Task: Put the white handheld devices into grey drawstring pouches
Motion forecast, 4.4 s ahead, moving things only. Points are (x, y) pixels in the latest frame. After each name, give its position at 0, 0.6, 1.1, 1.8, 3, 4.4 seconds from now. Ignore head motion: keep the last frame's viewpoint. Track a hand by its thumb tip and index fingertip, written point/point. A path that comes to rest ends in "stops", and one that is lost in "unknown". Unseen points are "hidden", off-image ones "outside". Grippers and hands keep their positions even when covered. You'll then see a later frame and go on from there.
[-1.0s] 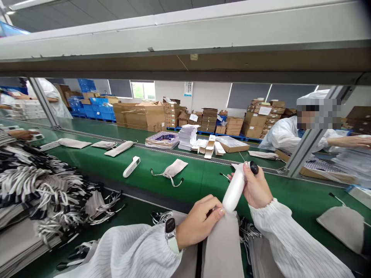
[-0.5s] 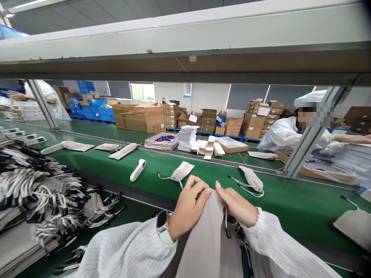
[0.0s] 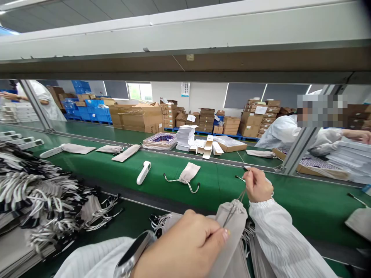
grey drawstring pouch: (229, 236) (210, 204) (235, 195) (368, 226) stops
white handheld device: (144, 172) (144, 172) (144, 172) (144, 172) (253, 186) hidden
grey drawstring pouch: hidden hidden (217, 233) (220, 261) (230, 266) (230, 250)
left hand: (221, 223)/(201, 245) (231, 230)/(238, 251) (230, 264)/(234, 252) (216, 228)/(218, 216) (238, 256)/(232, 251) (219, 203)/(215, 210)
right hand: (244, 173)/(241, 171) (204, 209)/(201, 196) (237, 190)/(238, 184) (182, 195)/(174, 186) (238, 180)/(244, 164) (220, 191)/(221, 217)

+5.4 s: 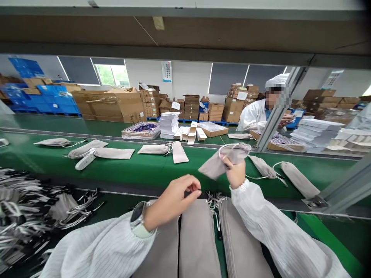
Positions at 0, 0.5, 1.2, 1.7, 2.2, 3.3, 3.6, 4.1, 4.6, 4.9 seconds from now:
grey drawstring pouch: (223, 161) (220, 173) (274, 181) (274, 181) (274, 181) (274, 181) (274, 181) (274, 181) hidden hidden
white handheld device: (85, 161) (85, 161) (85, 161) (85, 161) (85, 161) (85, 161) (85, 161) (85, 161) (122, 175) (147, 170)
grey drawstring pouch: (198, 239) (199, 247) (196, 253) (197, 244) (198, 242) (197, 238) (200, 237) (197, 230) (197, 228) (197, 226)
left hand: (200, 193)/(200, 194) (198, 233)/(195, 214) (204, 243)/(192, 229) (198, 228)/(197, 210) (198, 226)/(193, 208) (189, 198)/(191, 195) (191, 201)/(190, 203) (192, 210)/(191, 209) unknown
right hand: (218, 157)/(218, 155) (217, 168)/(216, 160) (207, 245)/(206, 238) (197, 219)/(198, 224) (198, 221)/(196, 221) (195, 199)/(195, 193) (196, 198)/(196, 196) (175, 173)/(178, 176) (164, 168)/(167, 160) (205, 165)/(215, 142)

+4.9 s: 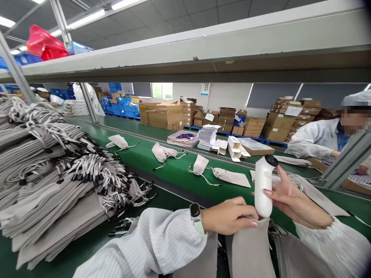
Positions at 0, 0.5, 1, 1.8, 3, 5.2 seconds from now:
white handheld device: (264, 185) (273, 198) hidden hidden hidden hidden
grey drawstring pouch: (252, 251) (258, 251) (255, 253) (264, 236) (310, 210) (310, 210)
grey drawstring pouch: hidden hidden outside outside (241, 272) hidden
left hand: (258, 227)/(260, 226) (252, 202)/(249, 205) (253, 199)/(247, 203) (252, 193)/(245, 215) (237, 223)/(236, 222) unknown
right hand: (265, 187)/(272, 164) (256, 190)/(251, 193) (253, 193)/(246, 209) (275, 179)/(257, 185) (240, 231)/(237, 220) (185, 194)/(187, 190)

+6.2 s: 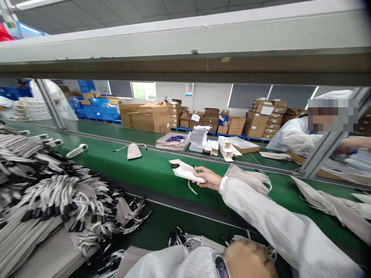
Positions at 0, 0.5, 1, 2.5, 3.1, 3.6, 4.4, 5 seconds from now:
white handheld device: (188, 174) (316, 194) (329, 209) hidden hidden hidden hidden hidden
grey drawstring pouch: hidden outside outside (275, 197) (322, 209) stops
grey drawstring pouch: hidden hidden hidden (260, 251) (248, 263) (252, 269) (258, 274) (257, 272)
left hand: outside/(274, 273) (271, 232)/(269, 247) (249, 205)/(251, 216) (269, 266)/(267, 241) (236, 224)/(238, 224) (238, 231)/(237, 231) (244, 237)/(240, 238) (244, 239)/(241, 239)
right hand: (195, 171)/(194, 169) (271, 192)/(265, 174) (259, 198)/(253, 215) (268, 188)/(271, 181) (240, 224)/(237, 223) (243, 230)/(242, 229) (248, 228)/(246, 234) (248, 227)/(245, 233)

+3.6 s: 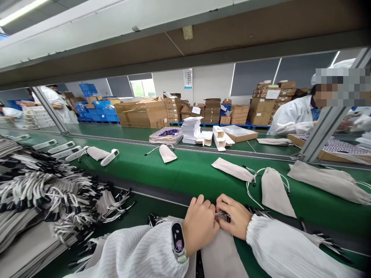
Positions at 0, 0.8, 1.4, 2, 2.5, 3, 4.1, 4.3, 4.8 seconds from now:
grey drawstring pouch: (223, 255) (230, 259) (230, 258) (232, 261) (231, 261) (231, 259) (232, 260) (232, 261) (230, 256)
left hand: (214, 218)/(214, 218) (220, 224)/(217, 225) (220, 226)/(217, 226) (220, 226)/(217, 226) (220, 227)/(218, 226) (221, 227)/(218, 225) (221, 227)/(219, 225) (221, 228)/(219, 225) (224, 232)/(220, 229)
right hand: (220, 217)/(219, 216) (228, 216)/(224, 221) (227, 215)/(224, 220) (227, 214)/(224, 220) (228, 215)/(222, 217) (229, 214)/(222, 217) (229, 215)/(223, 218) (229, 214)/(223, 217) (207, 194)/(201, 193)

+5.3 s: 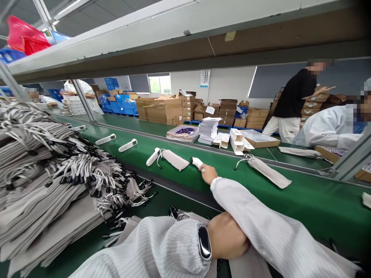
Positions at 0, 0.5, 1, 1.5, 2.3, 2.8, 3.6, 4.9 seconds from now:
white handheld device: (198, 164) (295, 193) (275, 196) hidden hidden hidden hidden hidden
grey drawstring pouch: (249, 265) (281, 275) (276, 259) (259, 256) (278, 262) (308, 179) (308, 204) (308, 204)
grey drawstring pouch: hidden hidden hidden hidden hidden (273, 215) (255, 215) (290, 272)
left hand: (250, 239)/(252, 228) (261, 226)/(262, 231) (261, 222)/(259, 218) (256, 213)/(252, 215) (265, 212)/(262, 241) (283, 274)/(292, 249) (256, 230)/(255, 232) (284, 256)/(272, 254)
right hand: (202, 173)/(198, 170) (268, 198)/(274, 165) (261, 200)/(258, 171) (250, 203)/(246, 222) (278, 207)/(253, 200) (314, 171)/(326, 166) (255, 214)/(252, 206) (263, 202)/(265, 210)

